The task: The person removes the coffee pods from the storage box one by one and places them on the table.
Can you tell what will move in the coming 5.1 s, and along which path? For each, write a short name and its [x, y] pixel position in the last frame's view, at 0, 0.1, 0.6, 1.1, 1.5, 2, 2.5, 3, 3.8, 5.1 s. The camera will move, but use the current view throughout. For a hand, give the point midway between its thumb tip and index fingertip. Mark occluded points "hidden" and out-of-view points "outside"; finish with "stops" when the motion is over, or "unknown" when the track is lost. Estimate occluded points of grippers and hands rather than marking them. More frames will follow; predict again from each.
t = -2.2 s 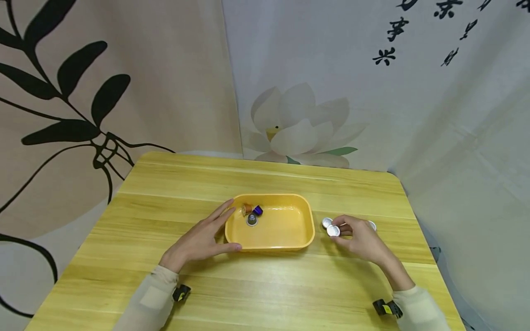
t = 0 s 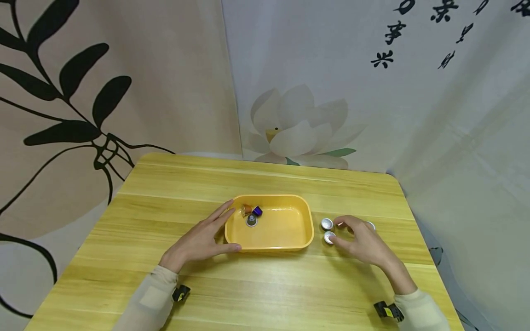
right hand: [325, 231] [325, 229] [308, 222] [289, 219] [278, 219] [274, 219] [264, 218] [252, 213] [249, 215] [254, 219]

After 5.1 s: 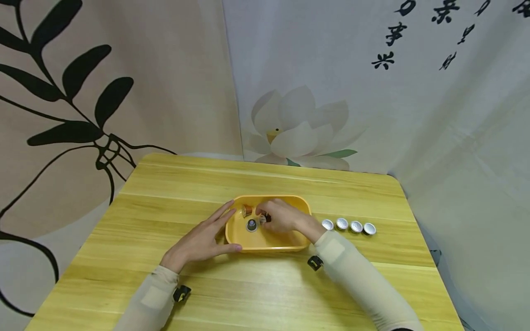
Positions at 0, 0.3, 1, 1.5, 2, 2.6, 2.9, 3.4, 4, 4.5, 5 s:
purple coffee pod with silver foil lid: [265, 219] [267, 217] [275, 214] [284, 212] [293, 211] [308, 214] [317, 216] [321, 220] [321, 222] [323, 222] [325, 222]
right hand: [255, 220] [257, 216] [266, 217] [275, 214] [284, 213] [301, 216] [309, 218] [314, 222] [313, 225] stops

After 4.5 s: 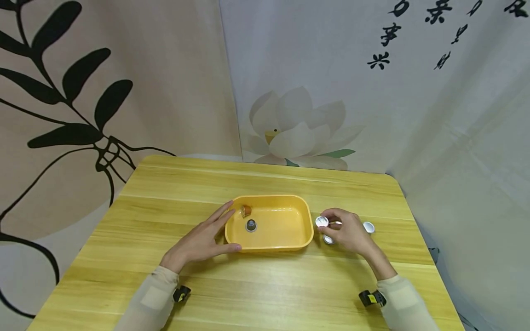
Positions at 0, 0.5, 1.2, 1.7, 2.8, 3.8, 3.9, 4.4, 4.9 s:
purple coffee pod with silver foil lid: [321, 222] [324, 221] [338, 226] [345, 233] [345, 237] stops
right hand: [314, 224] [316, 224] [331, 228] [337, 234] [338, 238] [333, 226] [331, 225] [327, 225] [326, 225]

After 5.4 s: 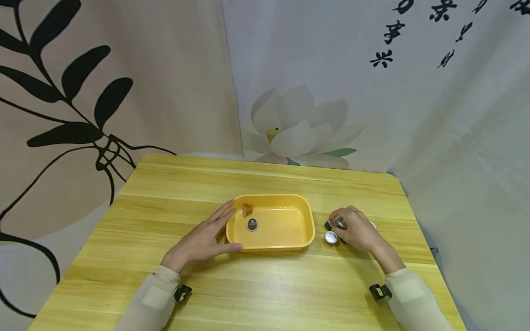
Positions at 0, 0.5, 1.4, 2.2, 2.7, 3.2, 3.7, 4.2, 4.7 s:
grey-blue coffee pod with silver foil lid: [252, 224] [252, 224] [252, 224] [252, 224] [252, 224] [256, 227] [259, 228] [265, 219] [273, 214]
right hand: [326, 224] [321, 221] [297, 208] [257, 221] [247, 225] [248, 231] [251, 232] [254, 218] [262, 214]

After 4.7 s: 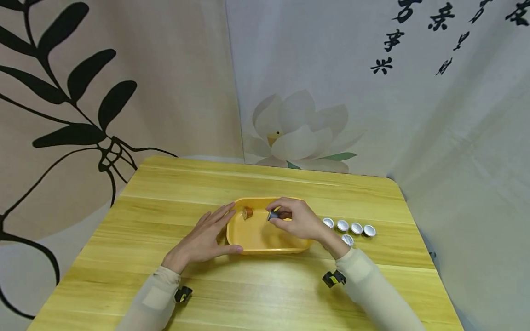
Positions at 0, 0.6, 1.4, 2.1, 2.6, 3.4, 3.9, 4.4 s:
grey-blue coffee pod with silver foil lid: [274, 216] [290, 215] [321, 218] [363, 230] [368, 238] [364, 244] stops
right hand: [263, 216] [281, 219] [314, 220] [350, 229] [357, 237] [355, 246] [353, 244] [354, 242]

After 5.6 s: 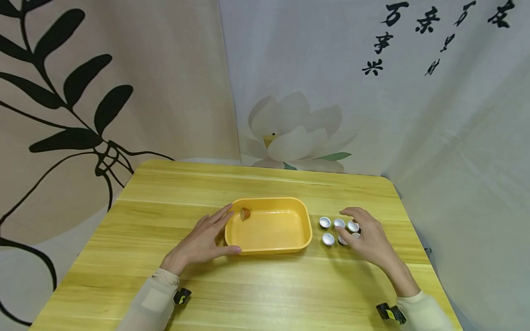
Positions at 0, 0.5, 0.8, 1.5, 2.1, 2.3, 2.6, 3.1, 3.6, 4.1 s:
orange coffee pod with silver foil lid: [244, 214] [244, 214] [244, 214] [244, 214] [244, 214] [244, 214] [245, 215] [249, 223] [251, 226] [258, 216]
right hand: [333, 221] [293, 216] [279, 216] [256, 213] [245, 216] [241, 217] [238, 223] [240, 226] [243, 230] [249, 219]

